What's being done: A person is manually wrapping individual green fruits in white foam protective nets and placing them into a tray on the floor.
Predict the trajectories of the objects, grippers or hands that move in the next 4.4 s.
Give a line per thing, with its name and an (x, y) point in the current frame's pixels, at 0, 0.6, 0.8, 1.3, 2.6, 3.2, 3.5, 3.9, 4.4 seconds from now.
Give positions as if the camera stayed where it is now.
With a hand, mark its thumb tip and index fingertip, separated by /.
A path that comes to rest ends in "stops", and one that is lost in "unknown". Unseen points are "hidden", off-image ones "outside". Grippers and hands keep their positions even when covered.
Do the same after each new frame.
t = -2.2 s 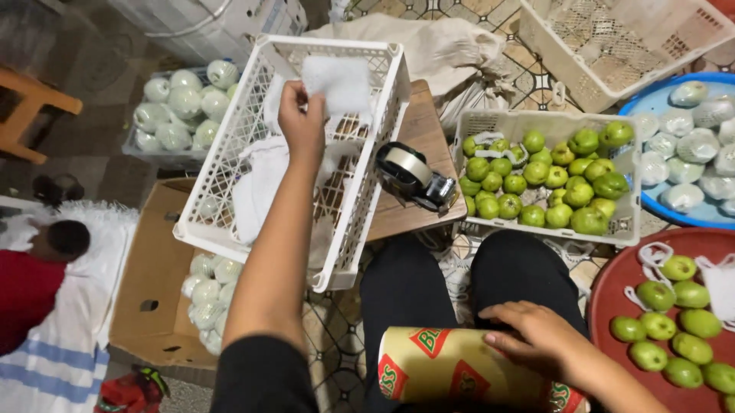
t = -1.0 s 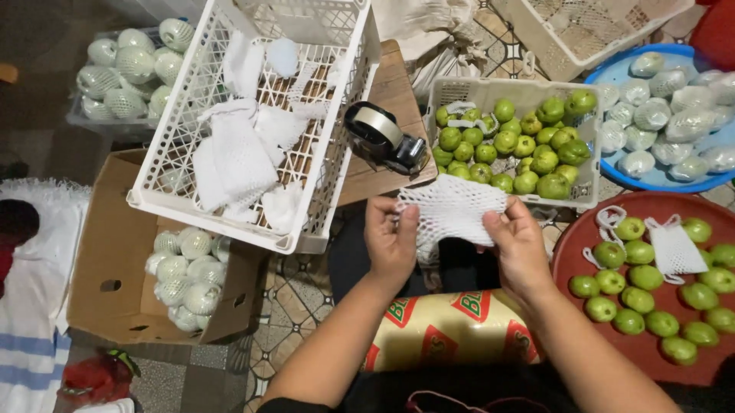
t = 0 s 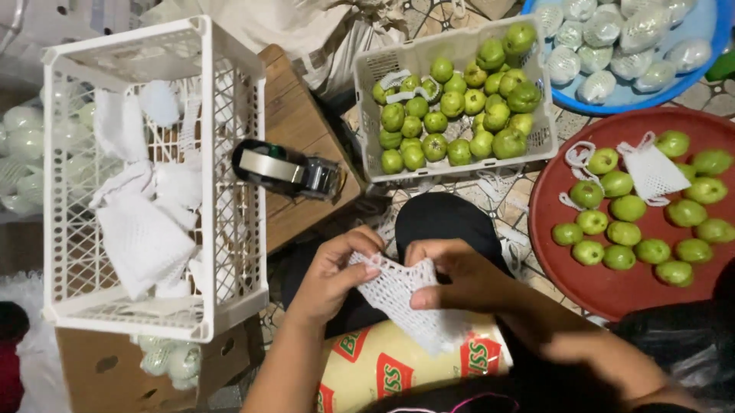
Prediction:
white foam net sleeve: (411, 301) (415, 213) (409, 240) (404, 240) (419, 250) (429, 280) (427, 276) (457, 333) (444, 347)
large green guava: hidden hidden hidden hidden (454, 128) (477, 197) (490, 217) (475, 228) (442, 305)
left hand: (379, 273)/(377, 263) (394, 233)/(410, 215) (390, 247)/(417, 222) (379, 234)/(404, 250) (412, 252)/(402, 244) (420, 270)/(410, 266) (420, 277)/(404, 263) (438, 335)/(444, 301) (423, 333)/(407, 312)
right hand: (409, 305)/(411, 282) (441, 177)/(436, 194) (474, 87)/(484, 68) (454, 86)/(446, 67) (453, 158)/(461, 104) (463, 232)/(495, 154) (475, 258)/(505, 178) (531, 196)/(445, 214) (493, 330)/(444, 248)

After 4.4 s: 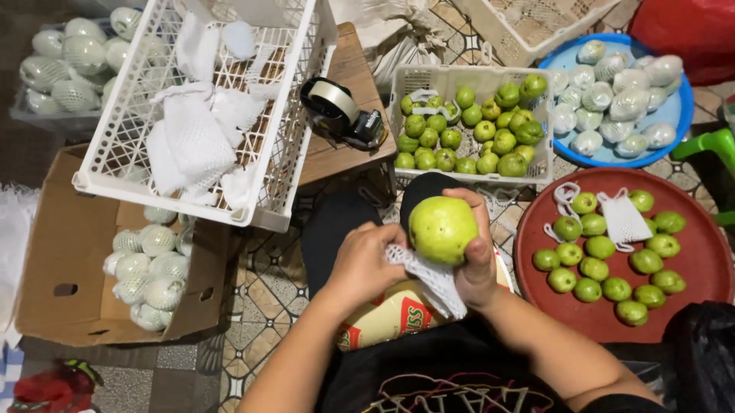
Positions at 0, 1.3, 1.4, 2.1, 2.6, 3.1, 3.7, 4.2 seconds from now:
white foam net sleeve: (431, 279) (410, 301) (409, 298) (408, 318) (388, 302) (395, 235) (403, 214) (428, 215)
large green guava: (442, 229) (480, 241) (491, 252) (443, 253) (400, 263) (407, 240) (422, 231) (428, 220)
left hand: (411, 275)/(401, 253) (426, 267)/(409, 254) (426, 265)/(407, 251) (397, 275)/(400, 275) (400, 259)/(396, 244) (390, 220)/(381, 205) (407, 249)/(358, 201) (431, 257)/(430, 248)
right hand: (484, 242)/(452, 192) (536, 222)/(452, 211) (539, 246)/(463, 216) (489, 224)/(419, 224) (438, 235)/(387, 222) (442, 213)/(415, 191) (410, 271)/(421, 201) (417, 250)/(438, 191)

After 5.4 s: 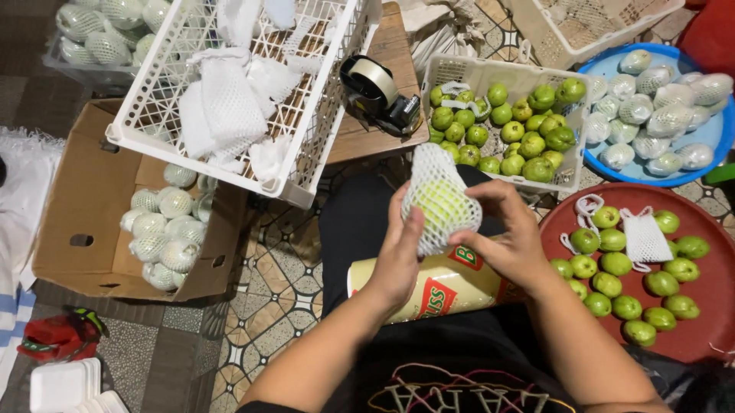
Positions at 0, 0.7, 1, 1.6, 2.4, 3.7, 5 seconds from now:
white foam net sleeve: (440, 203) (447, 202) (472, 187) (457, 198) (570, 183) (536, 216) (533, 215)
large green guava: (442, 211) (448, 215) (473, 194) (458, 195) (564, 187) (533, 221) (530, 220)
left hand: (413, 208)/(415, 182) (456, 242)/(404, 175) (468, 247)/(419, 193) (448, 224)/(429, 229) (476, 311)/(471, 237) (463, 321)/(448, 274) (473, 298)/(471, 292)
right hand: (450, 238)/(471, 189) (462, 251)/(468, 175) (524, 202)/(483, 168) (463, 232)/(449, 202) (592, 201)/(566, 169) (546, 243)/(526, 205) (540, 243)/(525, 210)

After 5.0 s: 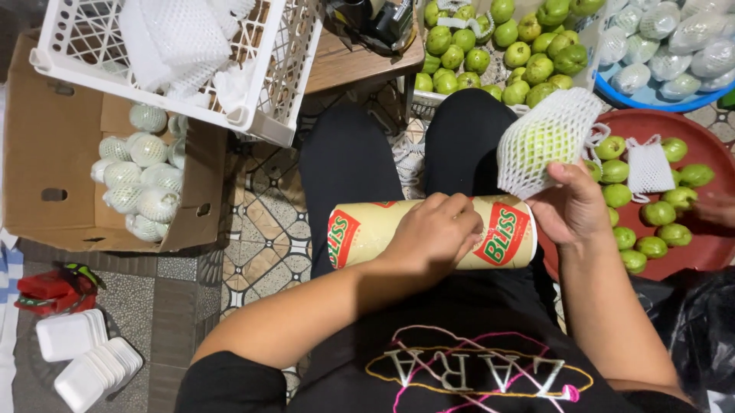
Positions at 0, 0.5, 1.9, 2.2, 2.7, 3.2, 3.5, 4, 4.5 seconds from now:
white foam net sleeve: (547, 142) (567, 142) (579, 184) (584, 179) (565, 212) (556, 215) (555, 222) (508, 249) (537, 133)
large green guava: (543, 148) (564, 149) (582, 195) (585, 189) (570, 220) (560, 222) (560, 229) (512, 251) (542, 141)
yellow Bliss cling film roll: (432, 234) (430, 231) (423, 229) (423, 225) (422, 223) (418, 217) (420, 216) (418, 215) (424, 208)
left hand: (475, 237)/(473, 230) (474, 227)/(469, 216) (463, 241)/(458, 217) (480, 230)/(475, 223) (478, 217)/(477, 203) (477, 205)/(473, 202) (485, 207)/(477, 200) (481, 213)/(483, 201) (448, 215)/(433, 210)
right hand: (553, 173)/(538, 138) (583, 179)/(564, 126) (613, 228)/(590, 146) (618, 227)/(600, 141) (606, 253)/(571, 169) (590, 256)/(562, 170) (593, 262)/(559, 175) (534, 285)/(500, 217) (571, 166)/(534, 108)

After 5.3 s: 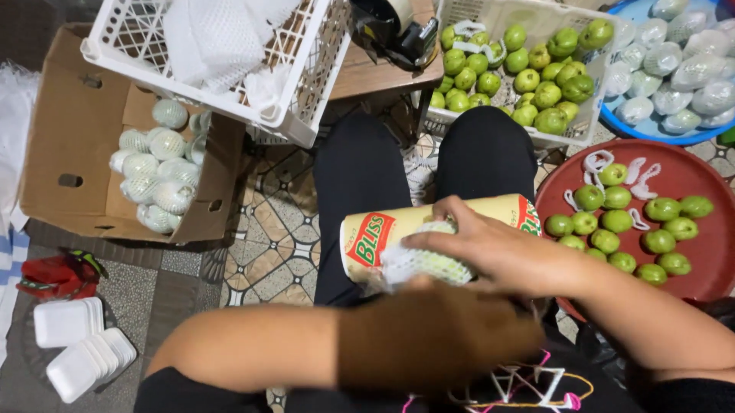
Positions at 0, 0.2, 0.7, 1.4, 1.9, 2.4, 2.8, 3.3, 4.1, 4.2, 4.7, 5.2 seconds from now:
white foam net sleeve: (423, 259) (437, 252) (437, 252) (438, 229) (441, 258) (464, 241) (451, 246) (465, 286) (438, 194) (446, 198) (436, 198) (428, 215)
large green guava: (436, 259) (439, 253) (439, 253) (439, 231) (449, 257) (461, 241) (451, 247) (463, 286) (437, 197) (447, 201) (435, 201) (424, 217)
blue-handled knife: hidden hidden hidden hidden hidden hidden hidden hidden (573, 271) (548, 264) (556, 198) hidden
left hand: (502, 358)/(510, 347) (475, 214)/(478, 207) (449, 193)/(446, 197) (446, 260)/(442, 183) (441, 218)/(451, 249) (466, 284)/(456, 208) (449, 237)/(464, 234) (459, 324)/(454, 267) (419, 181)/(426, 169) (427, 190)/(425, 170) (407, 202)/(414, 162) (410, 218)/(415, 171)
right hand: (467, 281)/(409, 240) (486, 244)/(461, 235) (483, 189)/(485, 213) (432, 263)/(431, 203) (443, 294)/(424, 220) (485, 206)/(459, 215) (514, 250)/(506, 203) (522, 237)/(512, 206) (612, 298)/(602, 269) (584, 283)/(577, 257) (597, 218)/(593, 195) (459, 194)/(454, 186)

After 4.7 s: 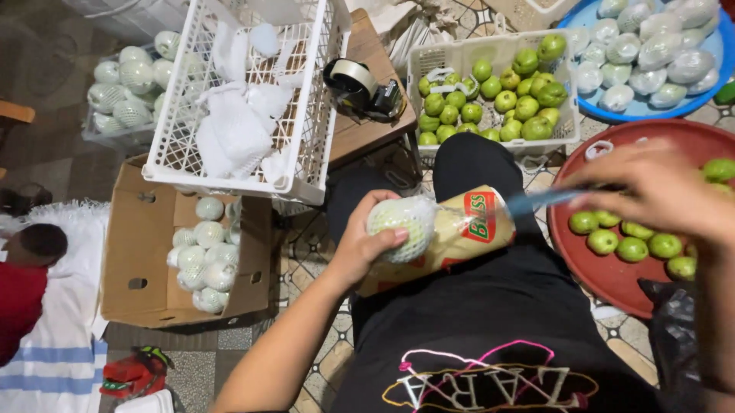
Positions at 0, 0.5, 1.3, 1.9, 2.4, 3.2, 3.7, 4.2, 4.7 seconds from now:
white foam net sleeve: (402, 227) (409, 230) (399, 234) (388, 228) (367, 221) (260, 162) (391, 191) (412, 191) (423, 207)
large green guava: (399, 229) (405, 231) (394, 235) (382, 231) (362, 224) (260, 162) (390, 195) (413, 195) (422, 209)
blue-handled knife: (540, 200) hidden hidden (443, 210) (462, 171) (575, 197) (533, 218) hidden hidden
left hand: (398, 236)/(399, 202) (408, 250)/(402, 209) (396, 238)/(392, 205) (375, 215)/(387, 201) (336, 216)/(376, 186) (212, 147)/(271, 121) (355, 168)/(399, 175) (412, 204)/(391, 165) (453, 233)/(418, 170)
right hand: (583, 208)/(573, 189) (450, 218)/(443, 213) (444, 226)/(445, 214) (457, 206)/(449, 201) (482, 180)/(466, 164) (589, 223)/(579, 216) (518, 202)/(521, 203) (456, 230)/(443, 197) (459, 242)/(465, 143)

